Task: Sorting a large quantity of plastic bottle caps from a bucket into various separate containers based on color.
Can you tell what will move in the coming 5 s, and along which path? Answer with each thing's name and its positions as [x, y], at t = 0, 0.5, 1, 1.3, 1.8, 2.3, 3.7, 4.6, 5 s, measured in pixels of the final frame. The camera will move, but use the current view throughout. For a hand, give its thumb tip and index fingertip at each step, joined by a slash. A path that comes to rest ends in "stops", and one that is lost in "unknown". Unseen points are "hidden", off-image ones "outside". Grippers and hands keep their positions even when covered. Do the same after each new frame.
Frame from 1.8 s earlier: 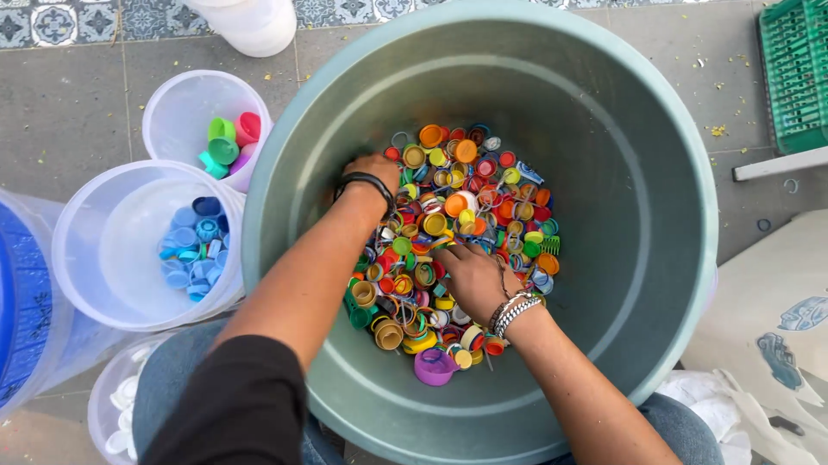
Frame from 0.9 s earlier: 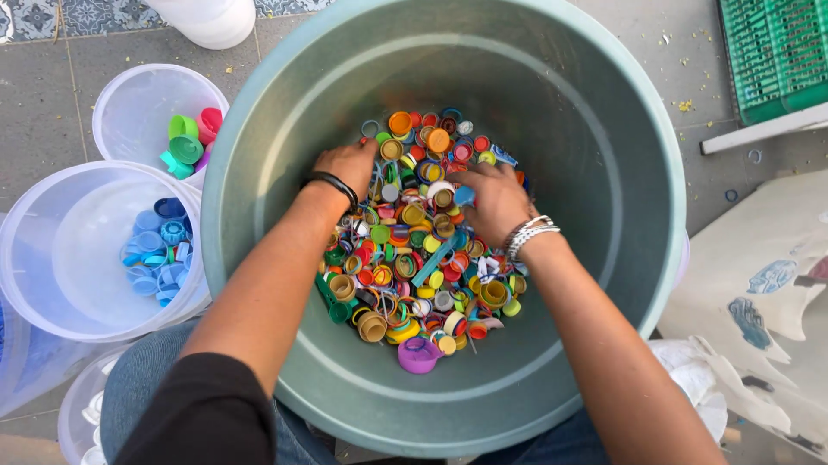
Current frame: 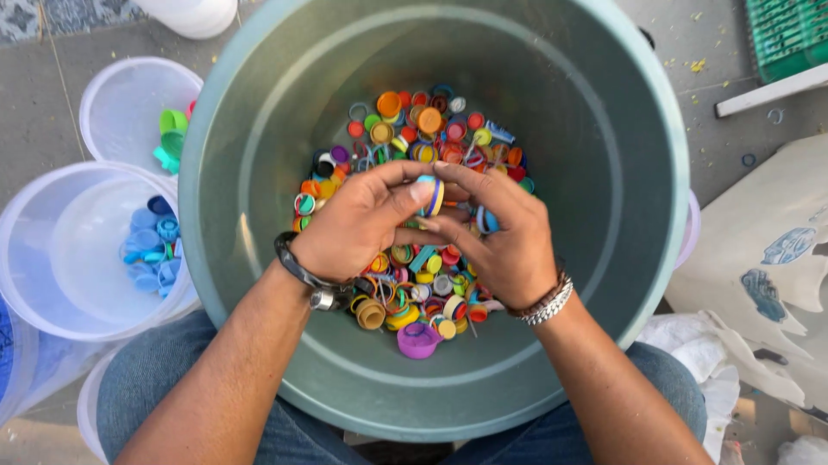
handful of blue bottle caps: [427, 195] [388, 178] [423, 220] [395, 191] hidden hidden hidden hidden hidden
blue bottle cap: [486, 220] [509, 198] [453, 199] hidden hidden hidden hidden hidden hidden
left hand: [417, 182]/[444, 169] [407, 167]/[405, 161] [461, 228]/[461, 172] [409, 201]/[406, 183] [447, 416]/[453, 363] unknown
right hand: [431, 223]/[444, 162] [468, 190]/[477, 174] [464, 168]/[444, 165] [459, 202]/[467, 200] [462, 221]/[460, 215] [477, 233]/[476, 229] [396, 118]/[396, 106] [427, 143]/[434, 130] [419, 145]/[414, 133]

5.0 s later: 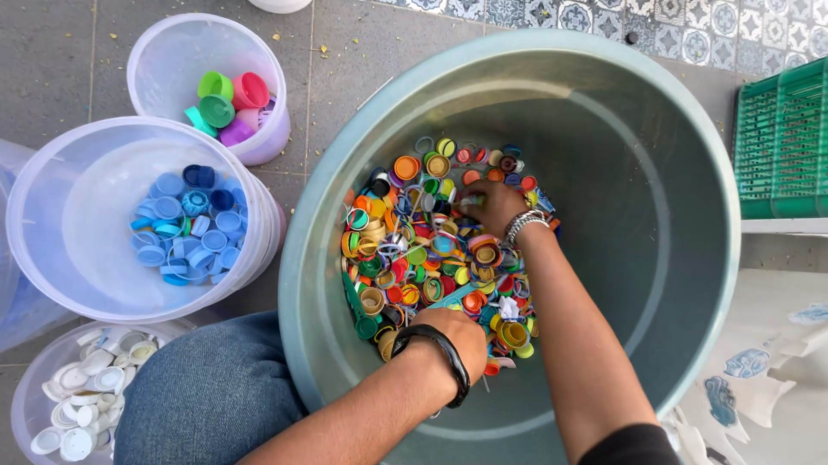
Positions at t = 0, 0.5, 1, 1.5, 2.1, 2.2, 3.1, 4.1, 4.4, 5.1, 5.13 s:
handful of blue bottle caps: hidden hidden hidden hidden hidden hidden [470, 230] [406, 192] [463, 224] [123, 235] [106, 232]
blue bottle cap: hidden hidden hidden hidden [455, 193] [484, 200] [499, 224] hidden hidden hidden hidden
small sky blue bottle cap: hidden hidden hidden hidden hidden hidden hidden [530, 209] [555, 241] hidden hidden
left hand: [471, 352]/[463, 353] [469, 382]/[465, 373] [463, 423]/[469, 411] [466, 415]/[471, 399] [466, 398]/[468, 383] [466, 399]/[468, 383] [457, 165]/[501, 194] [416, 133]/[430, 123] [479, 174]/[494, 189] [120, 167]/[153, 198] [112, 168]/[134, 190]
right hand: [471, 207]/[468, 192] [422, 248]/[410, 213] [446, 256]/[443, 237] [435, 222]/[435, 200] [449, 202]/[462, 197] [471, 198]/[481, 188] [546, 219]/[538, 192] [529, 212]/[525, 197] [562, 219]/[557, 214] [447, 320]/[433, 298] [445, 325]/[429, 303]

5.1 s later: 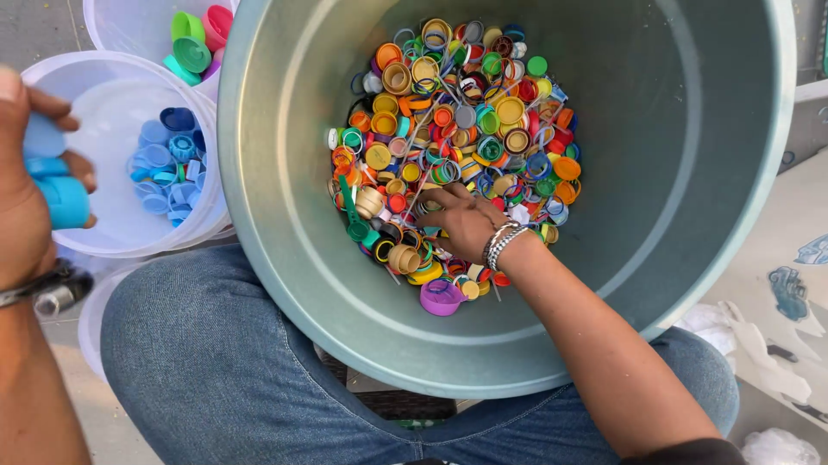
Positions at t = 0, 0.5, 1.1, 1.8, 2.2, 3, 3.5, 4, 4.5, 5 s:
handful of light blue bottle caps: hidden hidden hidden hidden [494, 168] [448, 210] [455, 185] [464, 155] [461, 135] [455, 149]
small sky blue bottle cap: hidden hidden hidden hidden hidden hidden [487, 185] [515, 182] [474, 134] hidden
left hand: [28, 103]/[71, 131] [88, 112]/[97, 106] [396, 154]/[396, 90] [410, 248]/[384, 165] [484, 176]/[464, 126] [446, 218]/[446, 193] [416, 210]/[416, 209] [502, 163]/[479, 164] [502, 137]/[470, 143] [452, 87]/[484, 124]
right hand: [443, 242]/[424, 222] [543, 167]/[563, 139] [387, 248]/[390, 196] [492, 197]/[504, 169] [496, 183]/[502, 166] [507, 214]/[499, 167] [485, 195]/[488, 167] [516, 209]/[523, 168] [531, 186]/[550, 150] [529, 169]/[524, 155]

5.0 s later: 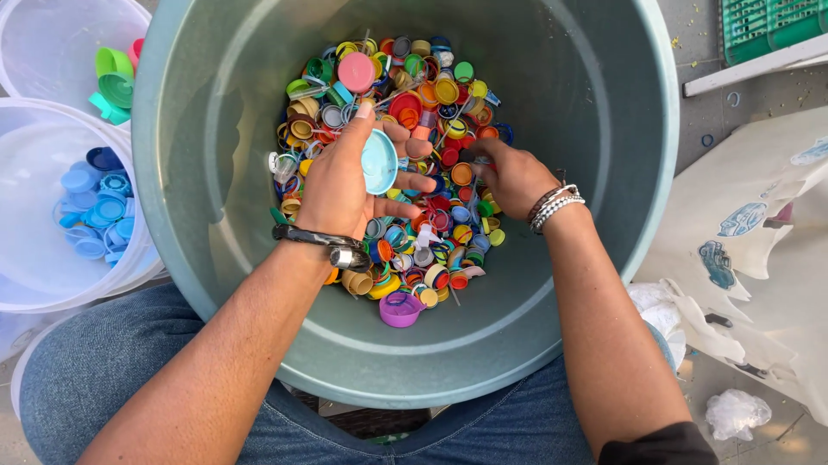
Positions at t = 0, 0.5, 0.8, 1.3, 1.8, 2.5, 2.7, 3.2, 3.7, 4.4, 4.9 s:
handful of light blue bottle caps: [376, 161] [359, 163] [369, 152] [382, 138] [372, 141] [344, 180] [356, 178] [364, 195] [383, 199] [376, 195] [400, 188]
left hand: [361, 105]/[402, 135] [351, 120]/[384, 121] [393, 126]/[413, 153] [386, 139]/[380, 128] [376, 154]/[361, 140] [363, 183]/[358, 173] [377, 188]/[379, 153] [352, 157]/[383, 163] [371, 153]/[400, 162] [406, 189]/[403, 175] [434, 202]/[423, 156]
right hand: [468, 171]/[465, 158] [469, 205]/[464, 177] [418, 192]/[425, 162] [413, 201]/[409, 174] [413, 215]/[415, 187] [431, 198]/[427, 188] [432, 201]/[437, 182] [415, 202]/[416, 174] [487, 188]/[477, 170] [473, 237]/[463, 208] [433, 150]/[434, 163]

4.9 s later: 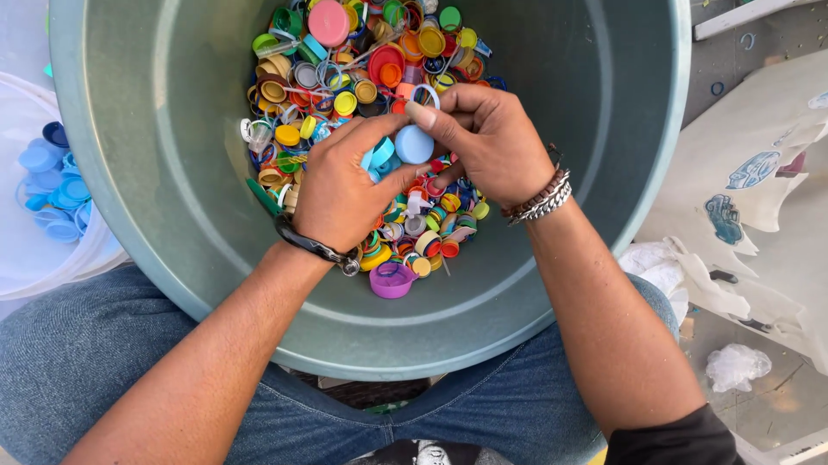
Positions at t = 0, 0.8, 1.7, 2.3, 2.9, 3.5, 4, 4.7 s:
handful of light blue bottle caps: [386, 155] [372, 146] [358, 140] [262, 89] outside [44, 210] stops
periwinkle bottle cap: [414, 143] [384, 108] [367, 95] [237, 8] outside hidden hidden hidden
dark blue bottle caps: hidden hidden hidden [460, 173] [242, 201] [82, 191] hidden hidden
large purple cap: [391, 279] [391, 279] [391, 279] [391, 279] [391, 279] [391, 279] [387, 258] [443, 195]
left hand: [425, 172]/[411, 118] [394, 133]/[404, 114] [368, 120]/[386, 102] [239, 42]/outside outside outside [357, 226]/[350, 206] [320, 174]/[311, 159]
right hand: [422, 111]/[423, 126] [464, 174]/[458, 159] [449, 198]/[447, 174] [461, 181]/[476, 181] [222, 224]/[229, 185] [121, 142]/[87, 110] [396, 247]/[379, 225] [449, 167]/[432, 157]

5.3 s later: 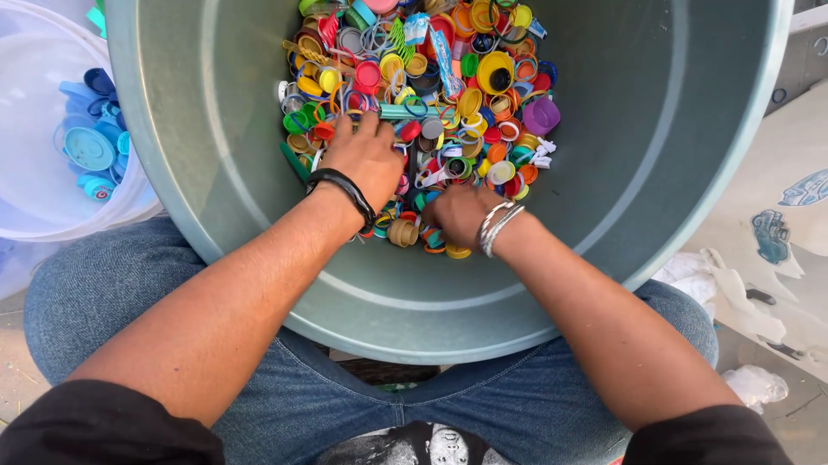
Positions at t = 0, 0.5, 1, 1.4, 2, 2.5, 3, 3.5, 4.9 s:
large pink cap: [380, 3] [380, 3] [380, 3] [380, 3] [380, 3] [375, 24] [380, 30] stops
left hand: [380, 174]/[379, 166] [332, 117]/[325, 95] [362, 168]/[386, 108] [363, 195]/[384, 128] [383, 210]/[415, 159] [384, 111]/[374, 42] [356, 138]/[366, 118] [364, 153]/[374, 124] [466, 113]/[477, 88]
right hand: [448, 219]/[436, 212] [488, 179]/[480, 166] [420, 236]/[389, 217] [463, 178]/[462, 143] [464, 185]/[458, 140] [513, 151]/[496, 125] [470, 154]/[455, 135] [460, 151]/[444, 131] [462, 136]/[488, 76]

